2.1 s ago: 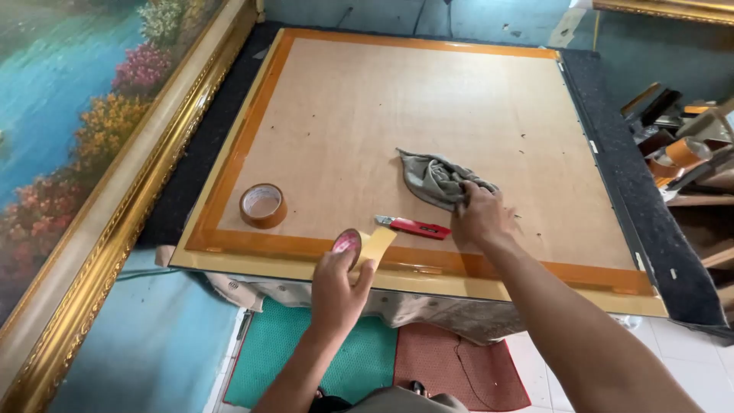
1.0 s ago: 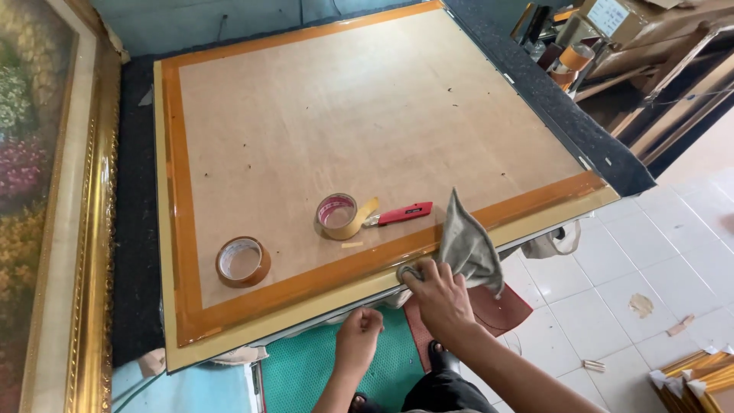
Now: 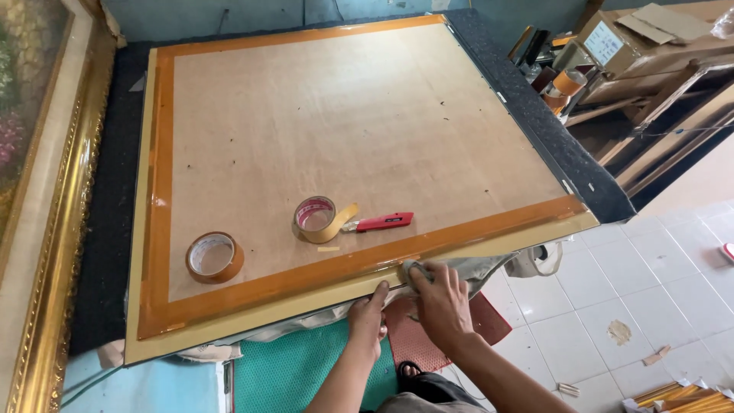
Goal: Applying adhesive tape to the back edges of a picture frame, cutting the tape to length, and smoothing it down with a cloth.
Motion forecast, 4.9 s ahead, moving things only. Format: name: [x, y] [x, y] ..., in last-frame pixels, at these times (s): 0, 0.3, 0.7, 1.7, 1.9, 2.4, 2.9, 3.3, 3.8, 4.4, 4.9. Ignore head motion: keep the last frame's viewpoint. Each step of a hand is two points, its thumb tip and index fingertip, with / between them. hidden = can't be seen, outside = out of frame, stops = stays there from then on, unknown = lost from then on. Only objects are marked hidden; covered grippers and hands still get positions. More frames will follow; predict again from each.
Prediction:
gray cloth: [464, 273] [470, 270] [477, 269] [510, 257] [472, 271] [545, 250] [562, 242] [551, 268] [553, 261] [571, 229] [587, 223]
left hand: [387, 282]/[380, 304] [387, 283]/[380, 303] [384, 271]/[389, 280] [403, 264]/[392, 279] [401, 261]/[393, 275] [409, 267]/[405, 270] [442, 265]/[438, 271] [477, 252]/[470, 258] [470, 235]/[466, 248] [471, 236]/[459, 248] [475, 234]/[460, 245]
right hand: [418, 293]/[410, 268] [431, 296]/[420, 272] [418, 289]/[406, 274] [471, 275]/[465, 248] [414, 300]/[407, 264] [498, 265]/[493, 247] [573, 250]/[567, 229] [523, 265]/[527, 237] [540, 259]/[544, 232] [564, 244]/[574, 221] [581, 239]/[587, 217]

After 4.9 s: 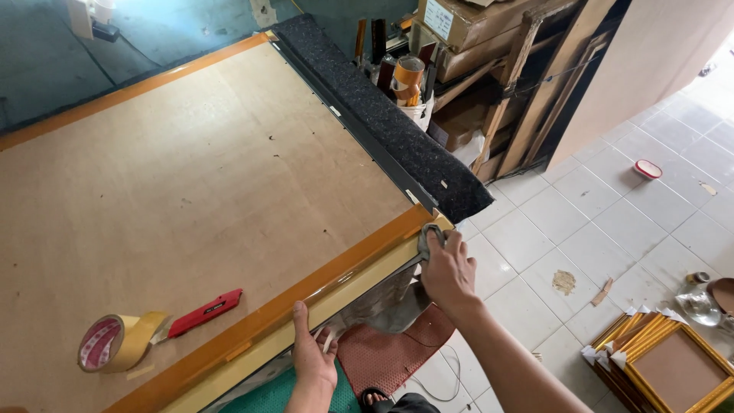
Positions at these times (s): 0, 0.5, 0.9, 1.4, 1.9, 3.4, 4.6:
gray cloth: [429, 241] [439, 245] [361, 299] [222, 391] outside [73, 298] [74, 309]
red utility knife: [203, 313] [203, 313] [203, 313] [203, 313] [203, 313] [193, 317] [468, 230]
left hand: [297, 304]/[303, 309] [296, 310]/[304, 310] [251, 358]/[266, 354] outside outside outside [450, 267]/[445, 237]
right hand: [426, 263]/[430, 233] [435, 258]/[438, 232] [358, 327]/[350, 297] outside outside [201, 335]/[198, 300] [468, 236]/[468, 256]

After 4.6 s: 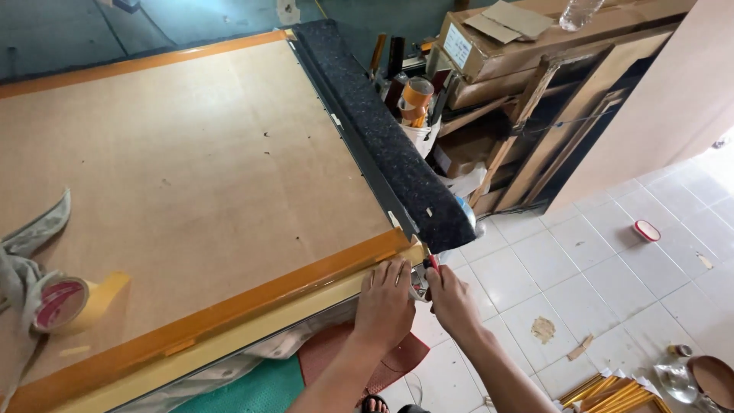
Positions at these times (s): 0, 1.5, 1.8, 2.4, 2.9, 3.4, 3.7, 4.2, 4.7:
red utility knife: [432, 262] [437, 238] [436, 236] [437, 235] [450, 251] [409, 287] [291, 315] [219, 335] outside
left hand: [408, 296]/[409, 264] [409, 304]/[413, 269] [411, 305]/[413, 269] [421, 314]/[414, 278] [425, 317]/[417, 287] [256, 349]/[248, 327] [173, 398]/[155, 378] outside outside
right hand: [431, 267]/[428, 288] [415, 244]/[435, 259] [412, 239]/[433, 259] [419, 233]/[423, 251] [428, 253]/[429, 257] [387, 286]/[395, 309] [269, 327]/[281, 310] [193, 357]/[204, 337] outside

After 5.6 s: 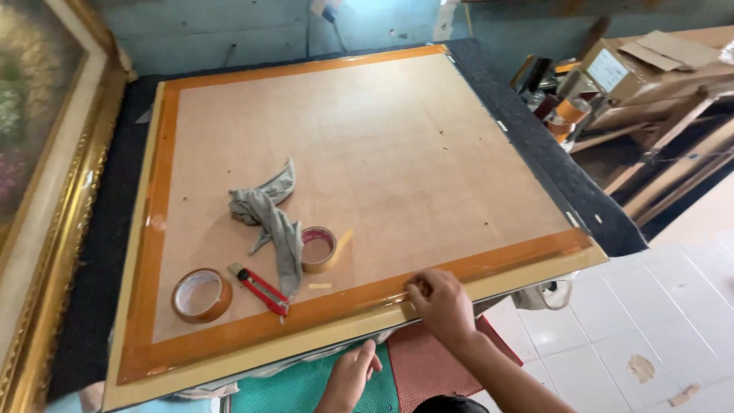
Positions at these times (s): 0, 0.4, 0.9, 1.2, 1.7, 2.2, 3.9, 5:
large picture frame with plywood back: [333, 184] [333, 184] [353, 163] [355, 162] [349, 163] [347, 160] [396, 168] [461, 193]
left hand: [369, 342]/[376, 372] [465, 289]/[486, 304] [465, 274]/[452, 285] [419, 285]/[416, 290] [393, 287]/[392, 292] [381, 285]/[374, 285] [402, 341]/[403, 339] [354, 372]/[351, 373]
right hand: [410, 288]/[412, 289] [562, 226]/[553, 220] [569, 181]/[566, 177] [556, 151]/[554, 153] [521, 136]/[537, 137] [521, 129]/[519, 137] [597, 153]/[581, 169] [684, 247]/[673, 255]

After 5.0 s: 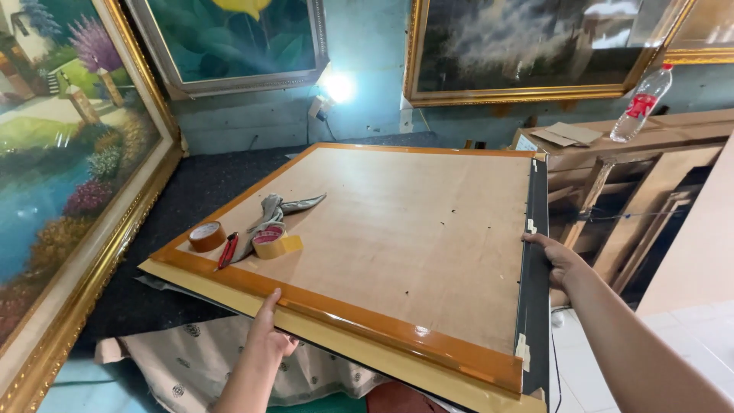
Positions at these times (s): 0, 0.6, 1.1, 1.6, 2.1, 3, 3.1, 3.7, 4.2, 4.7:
large picture frame with plywood back: [390, 216] [379, 236] [343, 244] [305, 245] [275, 237] [283, 236] [281, 235] [281, 233] [283, 222] [283, 216]
left hand: [281, 288]/[283, 301] [250, 278]/[250, 293] [225, 265]/[221, 279] [200, 245]/[188, 260] [178, 238]/[166, 235] [219, 373]/[235, 405] [202, 367]/[222, 389] [195, 356]/[210, 379] [192, 336]/[205, 355] [194, 323]/[208, 341]
right hand: [522, 236]/[521, 245] [503, 292]/[513, 307] [419, 334]/[434, 350] [329, 354]/[336, 360] [282, 346]/[282, 361] [359, 333]/[349, 359] [356, 326]/[355, 349] [344, 325]/[346, 353] [334, 312]/[339, 335] [330, 303]/[334, 324]

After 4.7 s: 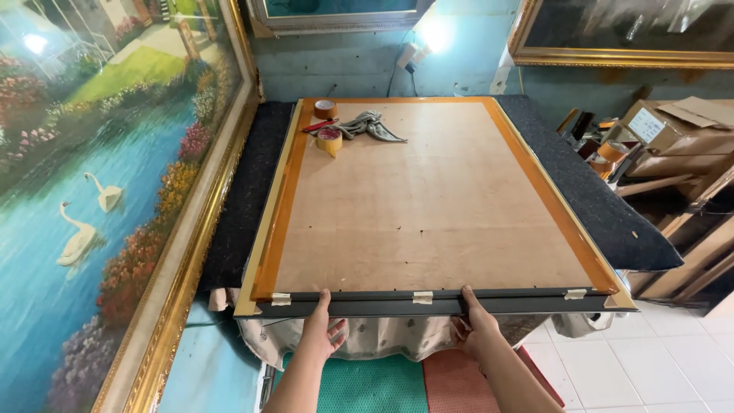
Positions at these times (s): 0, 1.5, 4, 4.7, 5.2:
left hand: [324, 289]/[331, 307] [330, 292]/[332, 313] [400, 269]/[394, 275] [404, 264]/[388, 249] [406, 265]/[389, 247]
right hand: [464, 284]/[464, 305] [466, 293]/[457, 310] [504, 277]/[502, 274] [520, 224]/[521, 219] [514, 254]/[511, 236]

